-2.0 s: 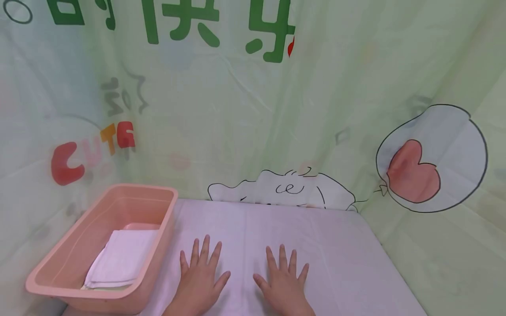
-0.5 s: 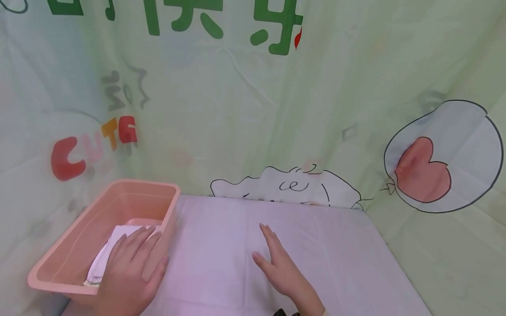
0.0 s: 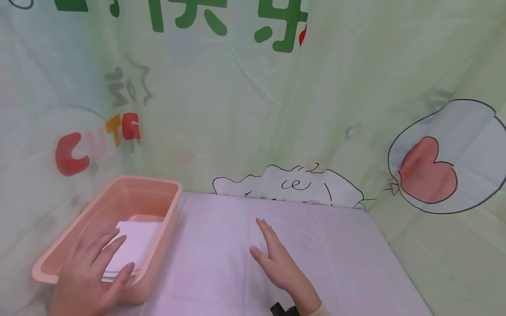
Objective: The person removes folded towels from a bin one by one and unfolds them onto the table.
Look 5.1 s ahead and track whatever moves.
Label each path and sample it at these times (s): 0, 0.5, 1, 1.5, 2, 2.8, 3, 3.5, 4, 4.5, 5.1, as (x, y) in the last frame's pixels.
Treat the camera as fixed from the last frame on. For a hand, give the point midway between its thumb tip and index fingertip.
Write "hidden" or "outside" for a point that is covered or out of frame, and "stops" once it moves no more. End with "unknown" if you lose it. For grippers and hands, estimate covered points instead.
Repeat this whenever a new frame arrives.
pink plastic bin: (117, 238) (117, 238) (117, 236) (126, 232) (135, 231) (158, 232) (163, 233) (169, 236) stops
left hand: (140, 251) (113, 264) (106, 281) (116, 274) (125, 273) (150, 273) (155, 275) (164, 281) (169, 281) stops

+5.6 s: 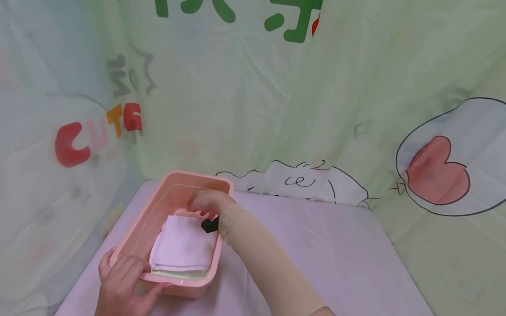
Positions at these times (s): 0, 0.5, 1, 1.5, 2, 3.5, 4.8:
pink plastic bin: (176, 233) (176, 232) (176, 232) (176, 232) (176, 231) (177, 232) (157, 231)
white towel: (183, 243) (183, 243) (183, 243) (184, 242) (184, 242) (187, 218) (205, 191)
left hand: (175, 278) (177, 278) (173, 279) (172, 278) (173, 278) (171, 280) (149, 280)
right hand: (198, 208) (201, 218) (203, 223) (203, 222) (204, 220) (190, 199) (213, 164)

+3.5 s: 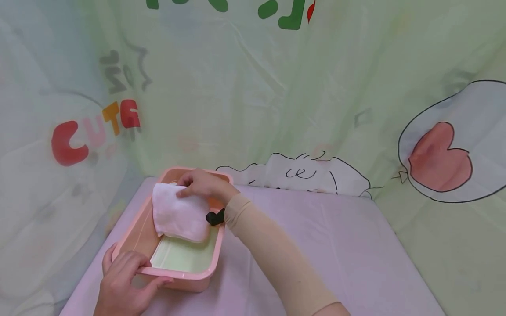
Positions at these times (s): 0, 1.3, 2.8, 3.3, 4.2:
pink plastic bin: (176, 227) (157, 226) (134, 226) stops
white towel: (181, 212) (195, 181) (230, 213) (223, 239) (227, 249)
left hand: (172, 274) (150, 275) (121, 275) (117, 274) (118, 271)
right hand: (189, 195) (210, 159) (245, 191) (234, 220) (242, 226)

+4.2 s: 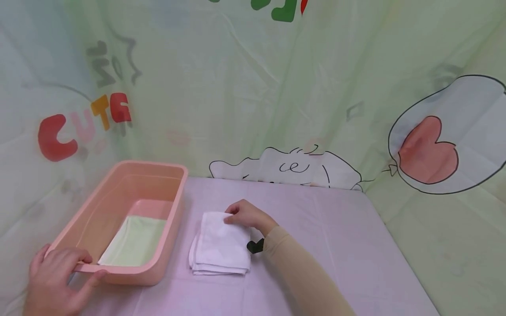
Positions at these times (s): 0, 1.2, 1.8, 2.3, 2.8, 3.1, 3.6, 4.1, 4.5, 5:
white towel: (221, 243) (226, 238) (226, 238) (226, 238) (225, 238) (226, 238) (229, 238) stops
left hand: (111, 267) (186, 260) (221, 258) (222, 261) (220, 264) (221, 266) (222, 267) stops
right hand: (236, 221) (242, 209) (233, 205) (228, 209) (227, 212) (230, 210) (236, 209) (243, 210) (248, 210) (260, 211)

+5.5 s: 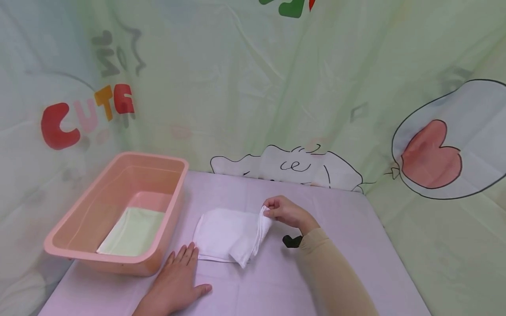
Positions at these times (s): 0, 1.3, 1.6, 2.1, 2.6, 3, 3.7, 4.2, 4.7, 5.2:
white towel: (232, 235) (244, 239) stops
right hand: (275, 214) (299, 216) (302, 217) (298, 208) (282, 209) (280, 217) (282, 222) (284, 225) (286, 228) (287, 232)

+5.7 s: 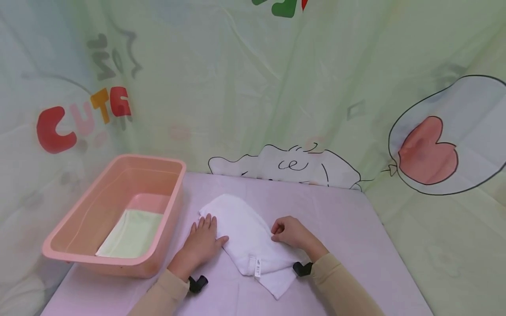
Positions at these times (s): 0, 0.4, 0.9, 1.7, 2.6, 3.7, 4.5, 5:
white towel: (246, 241) (244, 242) (241, 243) (236, 246) stops
left hand: (233, 226) (232, 221) (231, 216) (233, 209) (232, 209) (219, 228) (214, 254) unknown
right hand: (285, 236) (281, 242) (276, 247) (264, 258) (271, 255) (244, 223) (222, 228) (222, 229)

